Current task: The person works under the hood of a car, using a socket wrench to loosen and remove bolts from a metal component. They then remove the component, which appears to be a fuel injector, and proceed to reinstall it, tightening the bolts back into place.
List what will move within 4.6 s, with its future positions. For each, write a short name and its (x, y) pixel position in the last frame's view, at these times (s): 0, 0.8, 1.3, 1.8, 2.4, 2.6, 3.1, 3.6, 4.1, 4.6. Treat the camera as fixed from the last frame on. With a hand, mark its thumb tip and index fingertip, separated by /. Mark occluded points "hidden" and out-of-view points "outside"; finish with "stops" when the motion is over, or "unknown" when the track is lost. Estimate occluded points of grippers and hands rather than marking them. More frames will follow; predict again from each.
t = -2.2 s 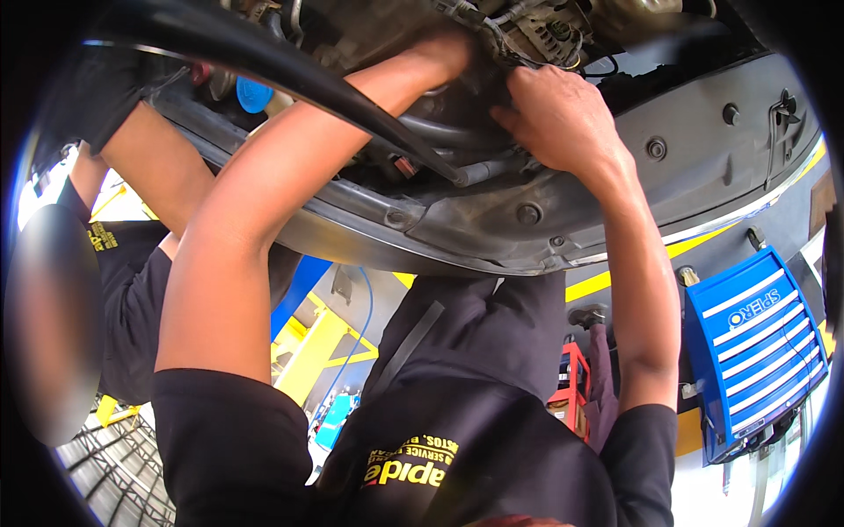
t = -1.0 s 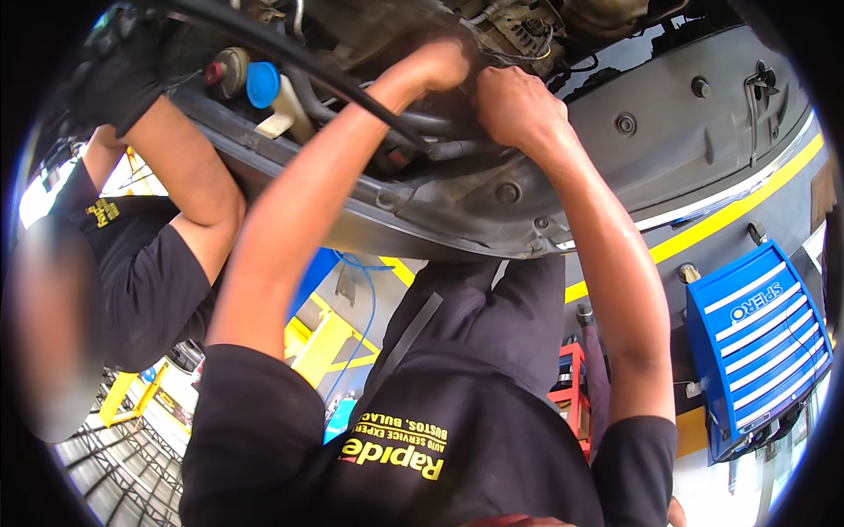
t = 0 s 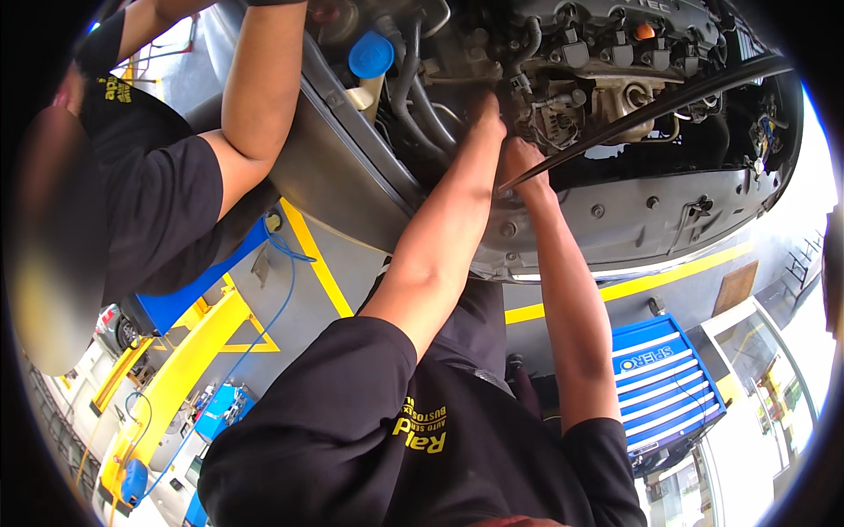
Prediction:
left hand: (487, 82)/(497, 80) (470, 76)/(468, 73) (474, 78)/(476, 73) (476, 70)/(488, 65) (455, 75)/(469, 75) (450, 72)/(465, 72) (450, 74)/(455, 71) (447, 74)/(453, 69) (495, 51)/(480, 49) (510, 59)/(487, 45)
right hand: (498, 155)/(506, 149) (486, 161)/(485, 150) (484, 158)/(479, 149) (487, 156)/(485, 153) (508, 155)/(498, 145) (503, 156)/(495, 146) (494, 144)/(497, 139) (492, 154)/(487, 148) (507, 166)/(504, 164) (555, 145)/(553, 132)

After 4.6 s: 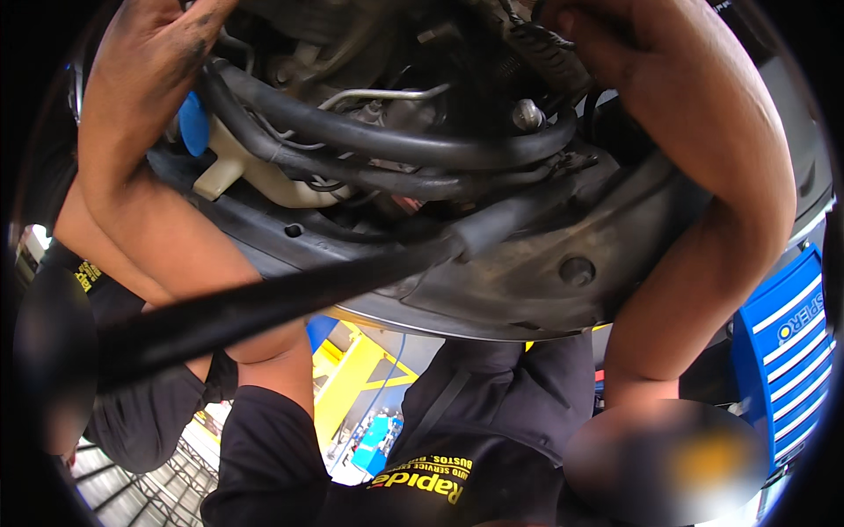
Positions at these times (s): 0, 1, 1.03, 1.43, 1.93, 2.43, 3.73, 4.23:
left hand: outside (245, 223)/(244, 209) (243, 227)/(242, 213) (251, 214)/(249, 202) (269, 169)/(264, 164) outside (292, 9)/(281, 4) (278, 7)/(272, 0)

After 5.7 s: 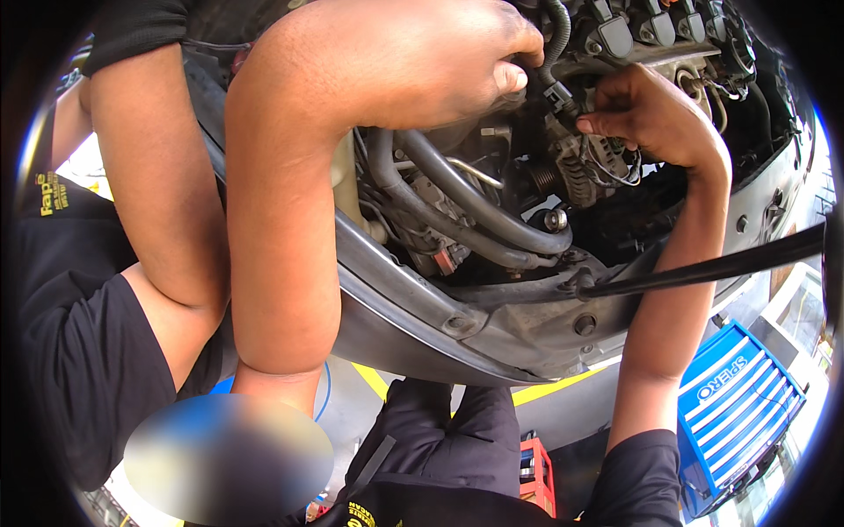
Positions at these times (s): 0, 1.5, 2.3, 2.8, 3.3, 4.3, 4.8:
left hand: (483, 65)/(478, 50) (495, 64)/(496, 47) (505, 125)/(516, 119) (475, 149)/(477, 144) (493, 142)/(486, 142) (505, 142)/(508, 140) (479, 94)/(482, 107)
right hand: (583, 125)/(615, 131) (594, 140)/(614, 143) (617, 140)/(619, 138) (631, 129)/(630, 127) (626, 143)/(625, 140) (549, 205)/(562, 196) (556, 198)/(557, 195)

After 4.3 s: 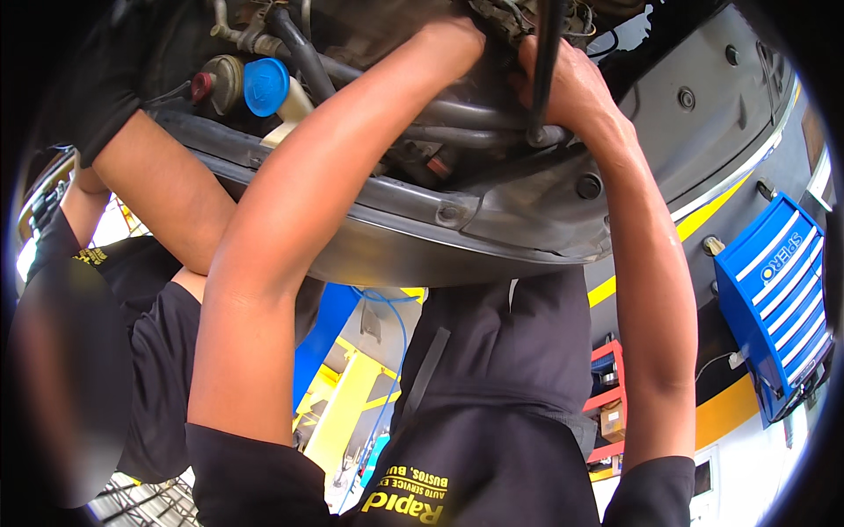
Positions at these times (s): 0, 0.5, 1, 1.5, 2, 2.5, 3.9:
left hand: (463, 47)/(467, 45) (402, 17)/(414, 26) (403, 13)/(417, 26) (400, 16)/(412, 22) (405, 10)/(412, 12) (412, 7)/(420, 5) (427, 12)/(434, 12)
right hand: (523, 87)/(533, 75) (525, 78)/(527, 75) (500, 67)/(513, 73) (517, 68)/(531, 73) (501, 79)/(520, 77) (509, 91)/(520, 76) (501, 104)/(518, 92)

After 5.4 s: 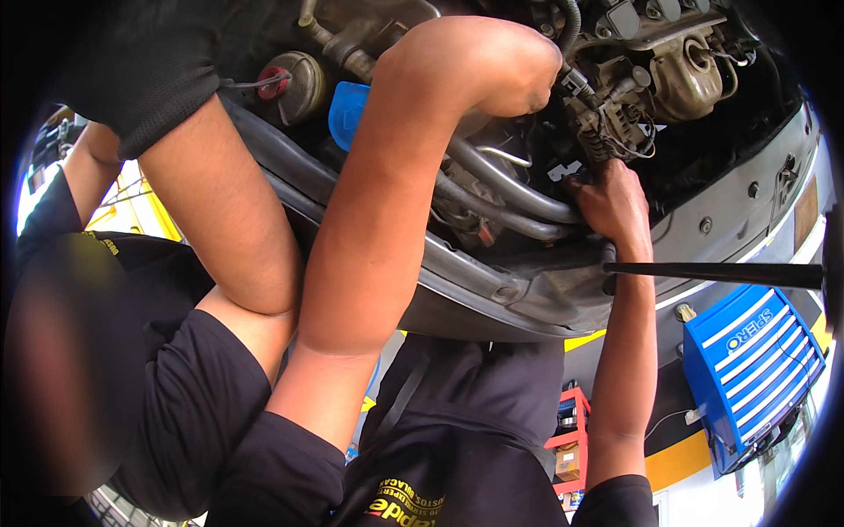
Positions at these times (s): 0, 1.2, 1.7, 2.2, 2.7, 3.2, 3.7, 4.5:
left hand: (513, 90)/(515, 96) (525, 114)/(518, 112) (508, 120)/(505, 116) (531, 131)/(516, 125) (522, 109)/(509, 104) (506, 110)/(503, 107) (505, 112)/(504, 110) (506, 135)/(520, 115)
right hand: (572, 182)/(588, 161) (600, 200)/(609, 185) (602, 203)/(608, 193) (615, 201)/(610, 192) (610, 202)/(600, 186) (600, 194)/(586, 184) (599, 200)/(595, 192) (560, 181)/(579, 178)

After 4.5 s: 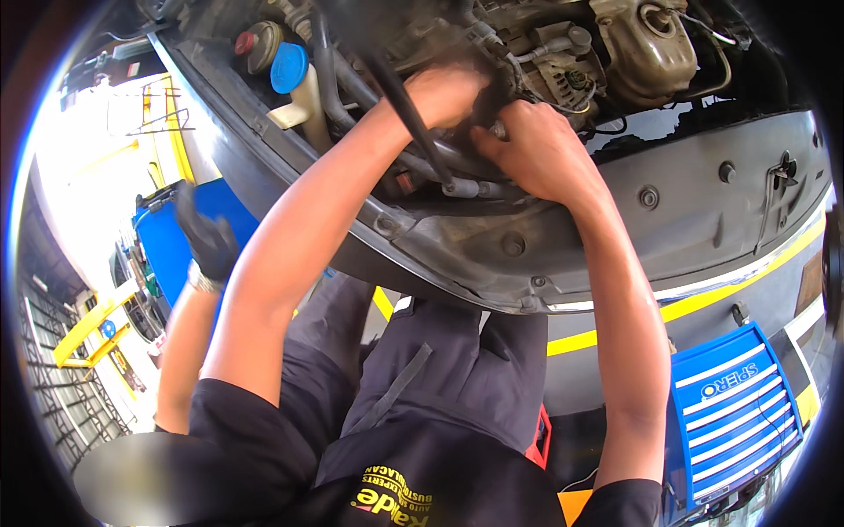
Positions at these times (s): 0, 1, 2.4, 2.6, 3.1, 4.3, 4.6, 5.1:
silver metal belt tensioner with black rubber boot: (497, 129) (467, 134) (464, 85) (454, 79) (441, 92) (437, 74) (435, 60) (465, 82)
left hand: (452, 99)/(475, 84) (439, 148)/(469, 143) (490, 48)/(471, 82) (482, 33)/(467, 79) (464, 67)/(453, 86) (484, 59)/(457, 81) (465, 38)/(452, 67) (475, 81)/(462, 82)
right hand: (479, 135)/(511, 141) (542, 71)/(559, 80) (547, 85)/(571, 85) (563, 74)/(592, 75) (548, 78)/(611, 61) (424, 138)/(458, 129) (420, 124)/(456, 115) (433, 135)/(469, 131)

